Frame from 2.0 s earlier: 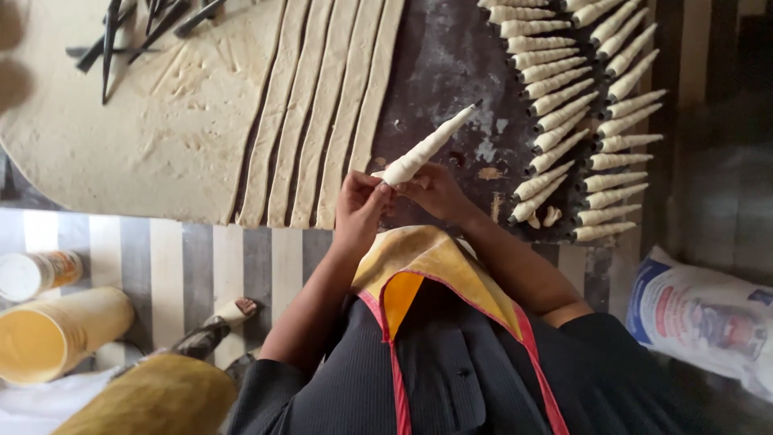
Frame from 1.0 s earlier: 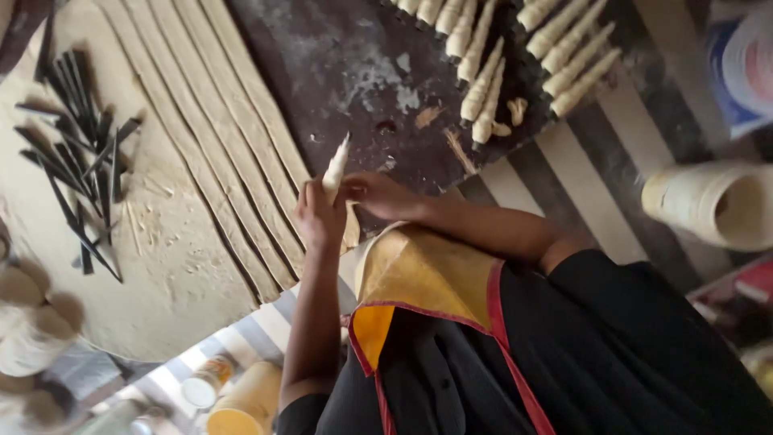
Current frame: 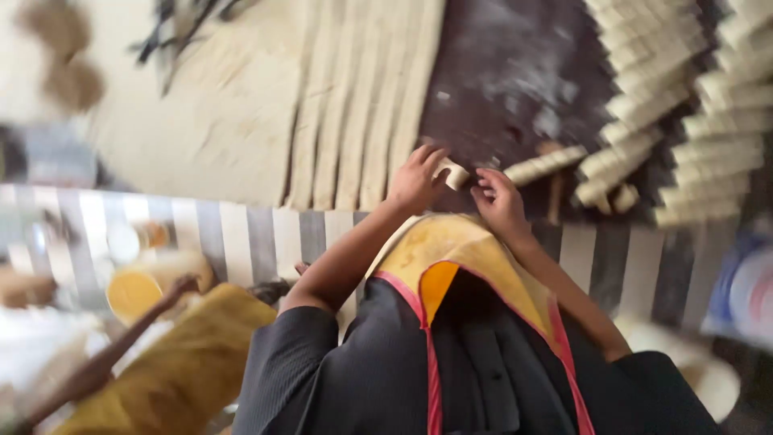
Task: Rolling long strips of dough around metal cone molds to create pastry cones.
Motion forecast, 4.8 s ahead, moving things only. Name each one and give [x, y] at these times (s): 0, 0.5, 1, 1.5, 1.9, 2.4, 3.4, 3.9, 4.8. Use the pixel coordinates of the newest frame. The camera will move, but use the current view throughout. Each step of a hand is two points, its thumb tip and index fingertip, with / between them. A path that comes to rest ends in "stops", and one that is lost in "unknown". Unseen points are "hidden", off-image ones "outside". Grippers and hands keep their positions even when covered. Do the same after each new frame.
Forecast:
metal cone mold: [154, 59] [154, 59] [160, 68] [198, 84] [229, 97] [364, 106] [376, 97] [377, 93] [388, 88]
long dough strip: [451, 173] [429, 162] [426, 145] [429, 89] [421, 76] [393, 98] [399, 113] [398, 118] [398, 122]
left hand: [448, 171]/[446, 149] [243, 114]/[235, 107] [170, 27]/[155, 11] [154, 14]/[152, 6] [211, 113]/[219, 113] [342, 116]/[348, 102] [350, 102]/[358, 86] [354, 95]/[358, 75] [359, 100]/[358, 100]
right hand: [473, 188]/[478, 170] [447, 156]/[446, 144] [450, 142]/[460, 135] [460, 49]/[470, 24] [463, 28]/[453, 14] [407, 61]/[402, 58] [409, 66]/[402, 62] [399, 68]/[390, 63] [390, 70]/[380, 69]

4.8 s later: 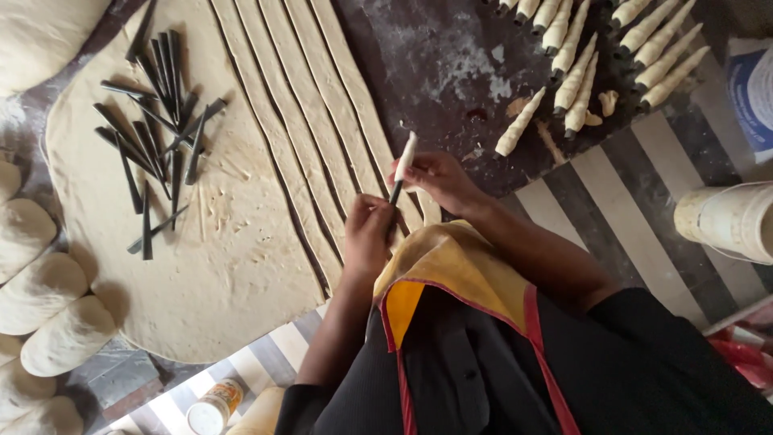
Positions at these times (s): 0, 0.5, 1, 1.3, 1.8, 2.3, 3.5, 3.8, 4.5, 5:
metal cone mold: [400, 178] [403, 177] [412, 173] [413, 172] [427, 181] [432, 187] [431, 178] [429, 178] [432, 175] [420, 191]
long dough strip: [429, 205] [429, 210] [427, 209] [426, 208] [432, 210] [436, 214] [434, 218] [437, 214] [438, 218] [433, 218]
left hand: [386, 206]/[384, 206] [387, 208]/[385, 207] [375, 199]/[378, 199] [382, 198]/[381, 191] [398, 203]/[397, 195] [403, 200]/[405, 197] [415, 203]/[413, 199] [417, 204]/[412, 200] [413, 202]/[407, 198] [432, 212]/[405, 173]
right hand: [404, 171]/[392, 172] [404, 182]/[393, 172] [411, 182]/[402, 167] [413, 184]/[404, 167] [427, 189]/[419, 171] [430, 191]/[422, 174] [426, 195]/[417, 183] [425, 195]/[417, 184] [425, 197]/[419, 189] [418, 223]/[409, 210]

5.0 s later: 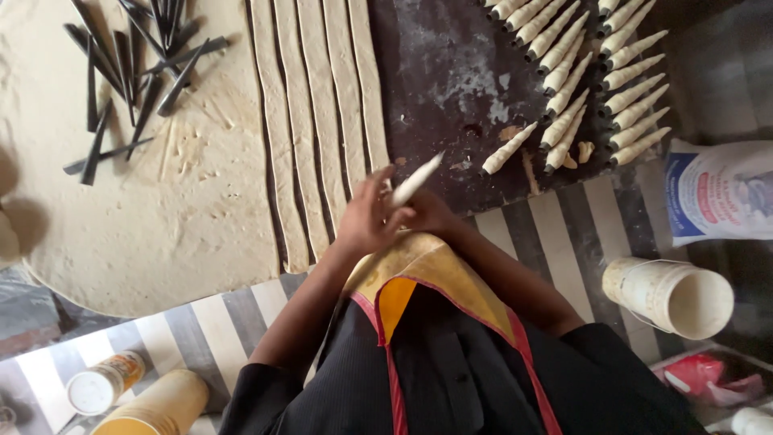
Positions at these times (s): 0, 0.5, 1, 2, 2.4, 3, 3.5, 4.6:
metal cone mold: [413, 184] [389, 155] [452, 140] [500, 151] stops
metal cone mold: [181, 80] [181, 80] [181, 80] [181, 80] [181, 80] [181, 80] [181, 80] [380, 210]
long dough strip: [401, 221] [395, 220] [374, 193] [374, 193] [412, 199] [478, 244] [440, 223] [403, 225]
left hand: [408, 211]/[391, 168] [384, 169]/[374, 161] [445, 163]/[435, 139] [343, 214]/[342, 212] [304, 221]/[305, 220] [411, 237]/[414, 226] [267, 157]/[257, 145] [361, 228]/[363, 209]
right hand: [390, 220]/[384, 205] [395, 195]/[388, 178] [432, 175]/[427, 170] [389, 187]/[389, 179] [433, 160]/[426, 161] [477, 217]/[463, 199] [454, 202]/[443, 192] [408, 200]/[401, 189]

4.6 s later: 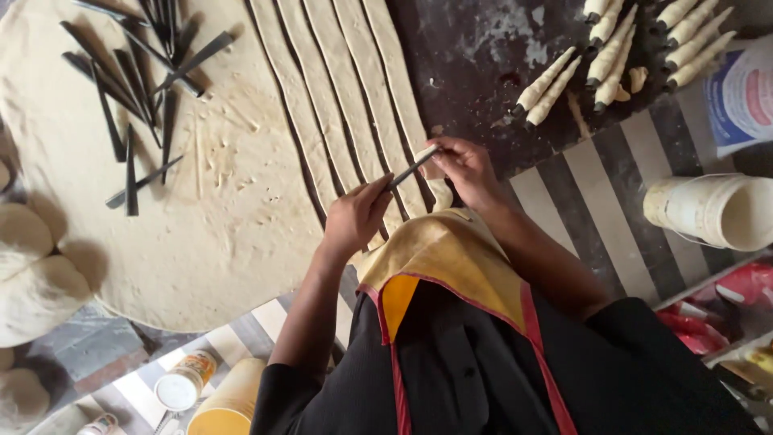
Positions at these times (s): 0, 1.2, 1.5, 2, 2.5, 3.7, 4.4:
metal cone mold: [407, 172] [408, 182] [410, 180] [421, 171] [415, 180] [422, 163] [427, 154]
long dough strip: [436, 181] [439, 188] [441, 189] [443, 191] [444, 200] [425, 191] hidden
left hand: [389, 196]/[389, 175] [398, 206]/[399, 193] [405, 199]/[401, 181] [399, 197]/[403, 182] [387, 194]/[401, 185] [383, 191]/[387, 179] [399, 189]/[391, 178]
right hand: [436, 154]/[428, 144] [431, 159]/[416, 152] [434, 156]/[420, 147] [430, 157]/[419, 151] [427, 166]/[416, 159] [416, 178]/[409, 159] [416, 180]/[408, 162]

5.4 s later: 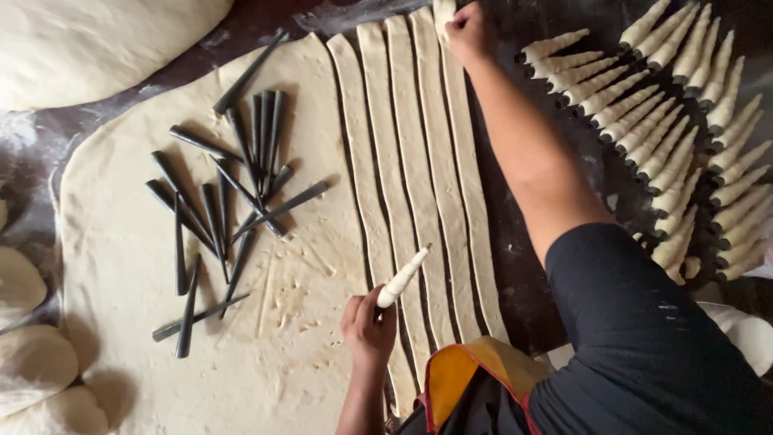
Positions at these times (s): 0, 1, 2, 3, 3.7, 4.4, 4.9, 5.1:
metal cone mold: [401, 280] [422, 331] [459, 354] [470, 361] [474, 359] [468, 350] [466, 359] [464, 352]
long dough strip: [466, 163] [486, 354] [481, 348] [477, 331] [478, 326] [480, 335] stops
left hand: [382, 299]/[380, 287] [429, 372]/[421, 355] [436, 394]/[432, 379] [444, 407]/[433, 395] [437, 399]/[431, 394] [416, 380]/[413, 370] [426, 391]/[417, 397] [409, 383]/[413, 379]
right hand: [448, 23]/[458, 20] [444, 361]/[442, 346] [437, 386]/[422, 365] [445, 367]/[431, 357] [444, 369]/[427, 346] [443, 378]/[425, 354] [437, 378]/[421, 360] [444, 383]/[422, 354]

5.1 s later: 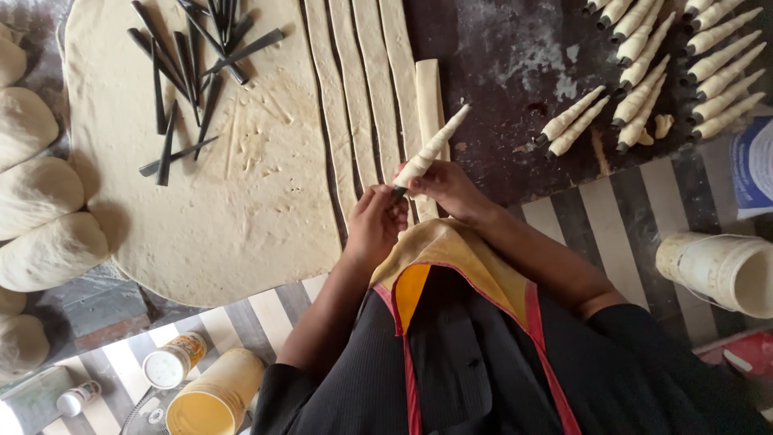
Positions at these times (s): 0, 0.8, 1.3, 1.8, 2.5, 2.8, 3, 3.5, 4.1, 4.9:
metal cone mold: [429, 152] [419, 144] [422, 141] [407, 158] [443, 150] [527, 124] [564, 110] [584, 91] stops
metal cone mold: [167, 146] [167, 146] [167, 146] [167, 146] [167, 146] [167, 146] [167, 146] [167, 146] [167, 146] [231, 159]
long dough strip: [429, 106] [434, 122] [433, 129] [434, 121] [447, 120] [458, 113] [458, 113] [458, 113] [450, 115] [452, 113]
left hand: [385, 190]/[391, 192] [391, 191]/[387, 192] [392, 192]/[388, 189] [412, 191]/[383, 155] [428, 171]/[414, 157] [492, 157]/[481, 136] [525, 142]/[517, 125] [509, 140]/[503, 120] [386, 192]/[384, 186] [239, 181]/[235, 173]
right hand: [412, 181]/[399, 172] [408, 184]/[401, 180] [408, 185]/[400, 182] [402, 203]/[397, 190] [429, 182]/[421, 171] [475, 170]/[465, 165] [508, 161]/[507, 148] [536, 168]/[529, 162] [450, 175]/[441, 161] [490, 138]/[480, 131]

